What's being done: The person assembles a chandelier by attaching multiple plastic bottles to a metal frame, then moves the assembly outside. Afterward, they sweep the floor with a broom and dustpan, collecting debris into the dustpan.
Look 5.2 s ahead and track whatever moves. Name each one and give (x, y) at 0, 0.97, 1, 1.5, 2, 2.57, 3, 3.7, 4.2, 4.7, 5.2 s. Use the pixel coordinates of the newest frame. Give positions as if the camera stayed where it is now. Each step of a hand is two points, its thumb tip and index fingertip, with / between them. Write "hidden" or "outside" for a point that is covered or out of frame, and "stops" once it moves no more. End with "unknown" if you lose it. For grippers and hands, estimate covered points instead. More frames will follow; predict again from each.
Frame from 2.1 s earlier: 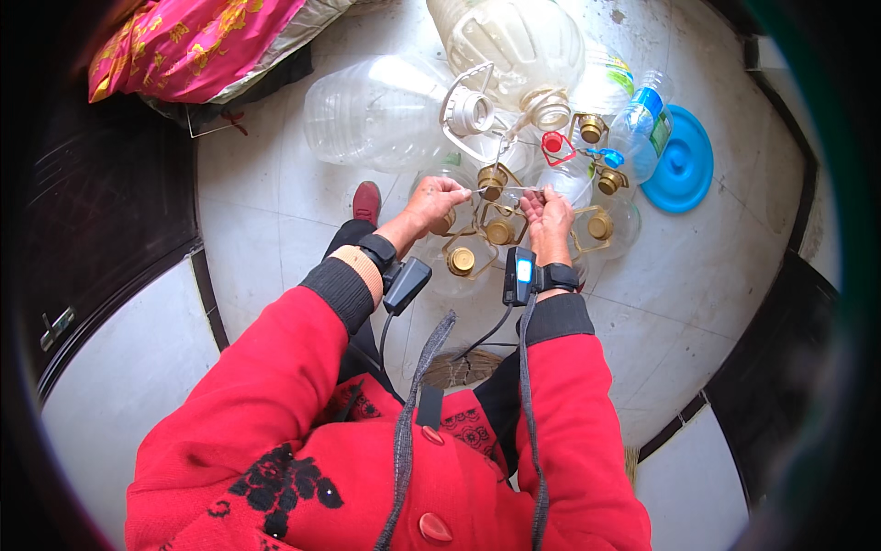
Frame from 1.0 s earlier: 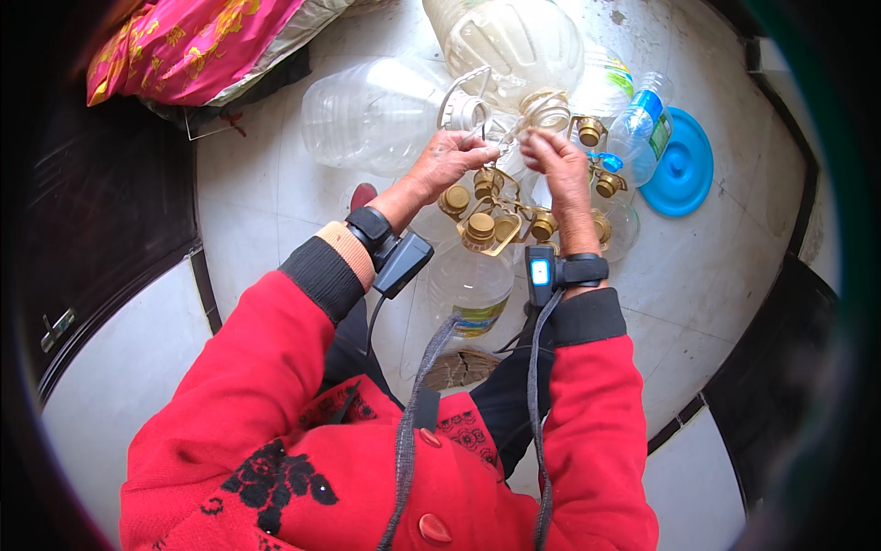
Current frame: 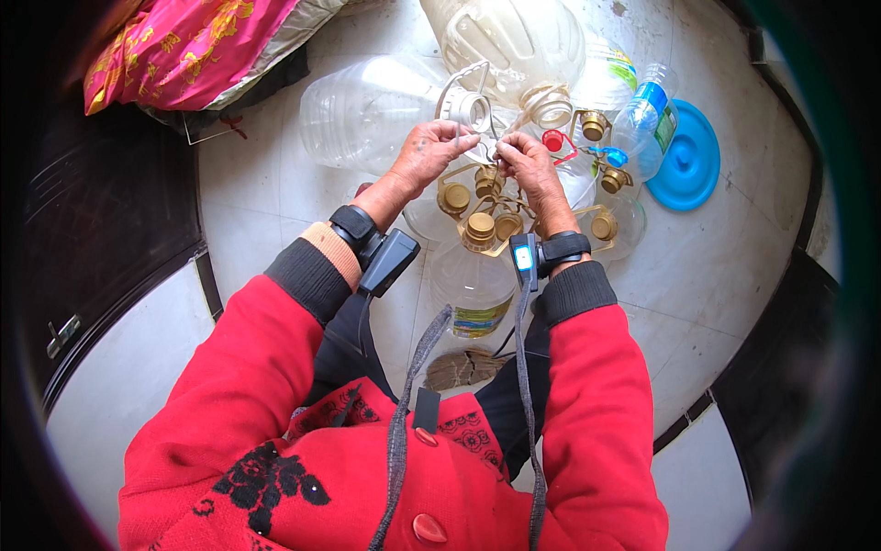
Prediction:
left hand: (479, 138)/(475, 146) (498, 159)/(502, 153) (500, 165)/(503, 160) (508, 167)/(509, 162) (508, 160)/(505, 160) (505, 151)/(512, 138) (493, 147)/(498, 145) (476, 139)/(480, 137) (481, 138)/(484, 138) (495, 150)/(496, 145) (492, 154)/(492, 140)
right hand: (499, 147)/(495, 151) (511, 171)/(506, 169) (512, 172)/(507, 169) (520, 171)/(518, 167) (524, 159)/(523, 150) (517, 147)/(519, 147) (513, 149)/(510, 149) (514, 168)/(515, 170) (528, 169)/(527, 170) (535, 165)/(530, 164) (524, 156)/(521, 160)

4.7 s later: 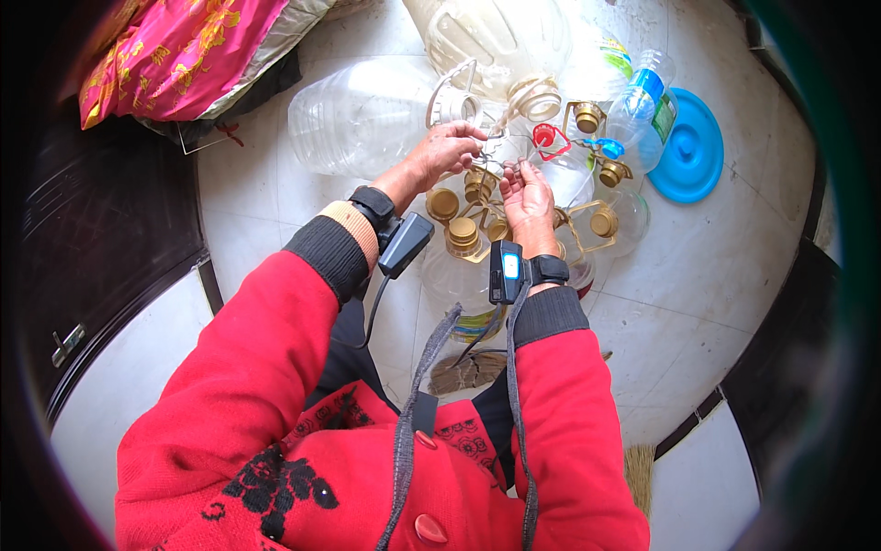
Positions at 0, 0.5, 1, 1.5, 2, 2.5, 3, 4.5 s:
left hand: (482, 147)/(484, 142) (480, 152)/(480, 137) (479, 148)/(476, 134) (474, 150)/(473, 138) (477, 150)/(478, 139) (480, 146)/(480, 137) (482, 143)/(484, 135) (499, 171)/(496, 162)
right hand: (526, 161)/(522, 160) (515, 152)/(513, 156) (511, 156)/(513, 162) (513, 164)/(517, 165) (512, 154)/(510, 153) (476, 162)/(473, 156) (483, 160)/(483, 162) (495, 172)/(493, 158)

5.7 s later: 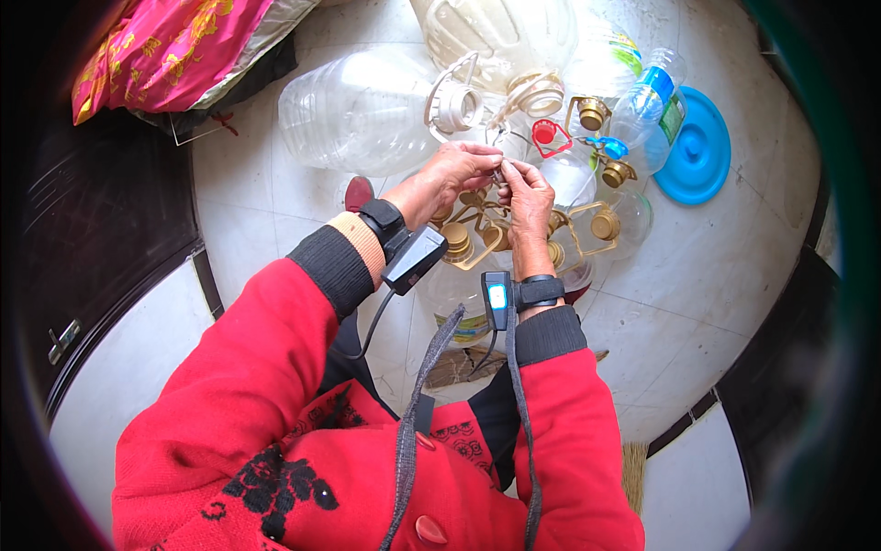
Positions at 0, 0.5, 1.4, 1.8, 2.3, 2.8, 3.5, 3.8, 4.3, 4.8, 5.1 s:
left hand: (498, 159)/(500, 155) (503, 171)/(503, 156) (472, 169)/(475, 169) (471, 149)/(475, 141) (493, 144)/(496, 136) (491, 137)/(497, 129) (502, 163)/(504, 157) (498, 161)/(502, 151) (496, 160)/(502, 159) (476, 142)/(478, 139) (462, 141)/(463, 139)
right hand: (507, 163)/(507, 161) (515, 159)/(515, 160) (551, 160)/(547, 161) (514, 145)/(512, 143) (493, 155)/(485, 151) (505, 151)/(497, 161) (515, 163)/(515, 156) (516, 160)/(517, 156) (508, 161)/(514, 159) (500, 176)/(516, 187) (498, 196)/(514, 207)

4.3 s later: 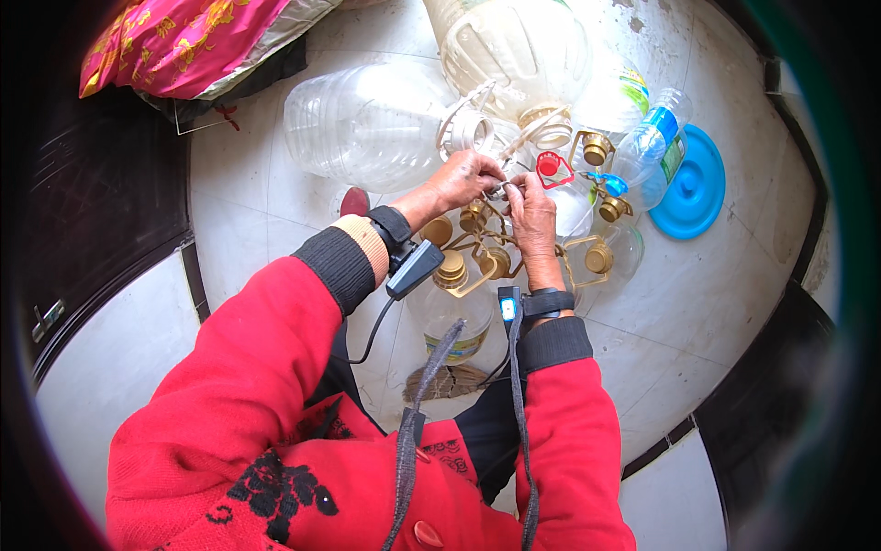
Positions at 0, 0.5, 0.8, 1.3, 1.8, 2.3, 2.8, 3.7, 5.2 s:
bunch of plastic bottles tied with cord: (494, 165) (494, 167) (494, 169) (496, 168) (497, 168) (499, 164) (499, 163) (505, 156) (458, 98)
left hand: (497, 183)/(504, 183) (479, 164)/(482, 161) (465, 162)/(467, 160) (466, 157)/(467, 156) (470, 176)/(466, 170) (488, 184)/(486, 194) (478, 180)/(483, 188) (470, 136)/(475, 147) (441, 48)/(452, 58)
right hand: (510, 185)/(516, 184) (500, 200)/(515, 212) (497, 219)/(511, 232) (500, 225)/(512, 238) (518, 236)/(519, 236) (570, 207)/(584, 208) (578, 204)/(585, 200) (610, 185)/(601, 182) (717, 116)/(696, 118)

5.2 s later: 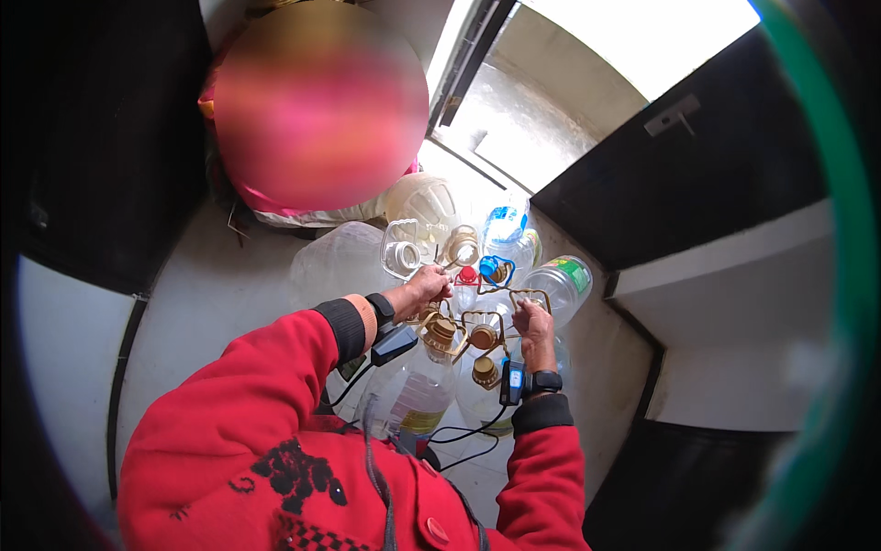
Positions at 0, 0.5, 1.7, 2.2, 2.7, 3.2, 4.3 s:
bunch of plastic bottles tied with cord: (447, 296) (495, 302) (504, 207) (504, 150) (494, 118) (504, 126) (531, 126)
left hand: (448, 279)/(450, 283) (510, 272)/(511, 278) (511, 160)/(513, 164) (486, 96)/(489, 100) (463, 76)/(468, 78) (520, 82)/(525, 84) (578, 61)/(580, 64)
right hand: (524, 302)/(518, 304) (587, 296)/(580, 299) (585, 159)/(582, 163) (564, 72)/(555, 75) (507, 38)/(505, 43) (564, 69)/(562, 70) (606, 71)/(599, 74)

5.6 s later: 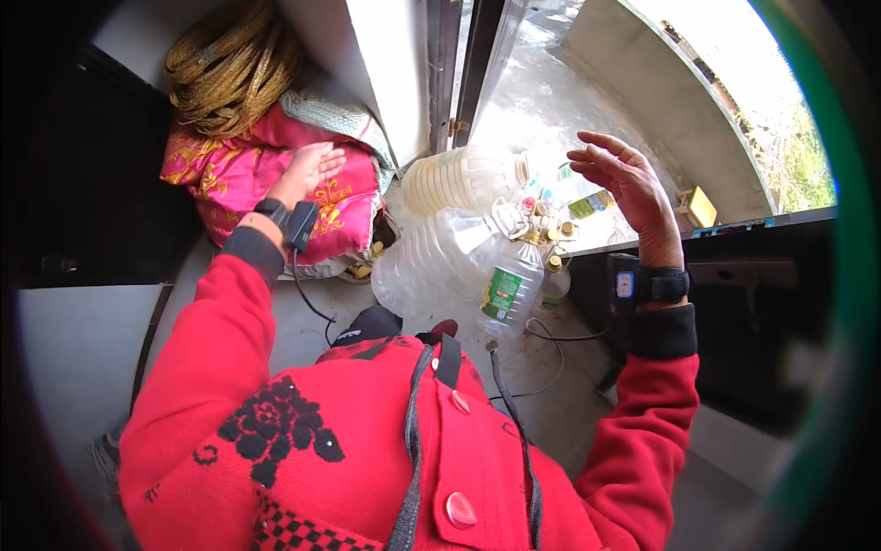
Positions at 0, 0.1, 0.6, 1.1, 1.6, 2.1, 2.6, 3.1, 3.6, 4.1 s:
bunch of plastic bottles tied with cord: (496, 231) (496, 231) (496, 231) (496, 231) (496, 231) (496, 231) (496, 231) (496, 231) (496, 231) (532, 192)
left hand: (332, 141)/(337, 143) (308, 168)/(313, 168) (235, 233)/(240, 234) (220, 220)/(226, 220) (214, 249)/(218, 249) (289, 192)/(295, 191) (367, 145)/(370, 145) (425, 122)/(419, 126) (425, 144)/(414, 149) (431, 157)/(416, 165)
right hand: (597, 146)/(581, 138) (578, 149)/(564, 142) (469, 235)/(466, 224) (441, 252)/(442, 238) (435, 254)/(435, 243) (527, 340)/(526, 329) (561, 250)/(555, 250) (561, 225)/(553, 234) (570, 233)/(566, 243) (578, 238)/(575, 240)

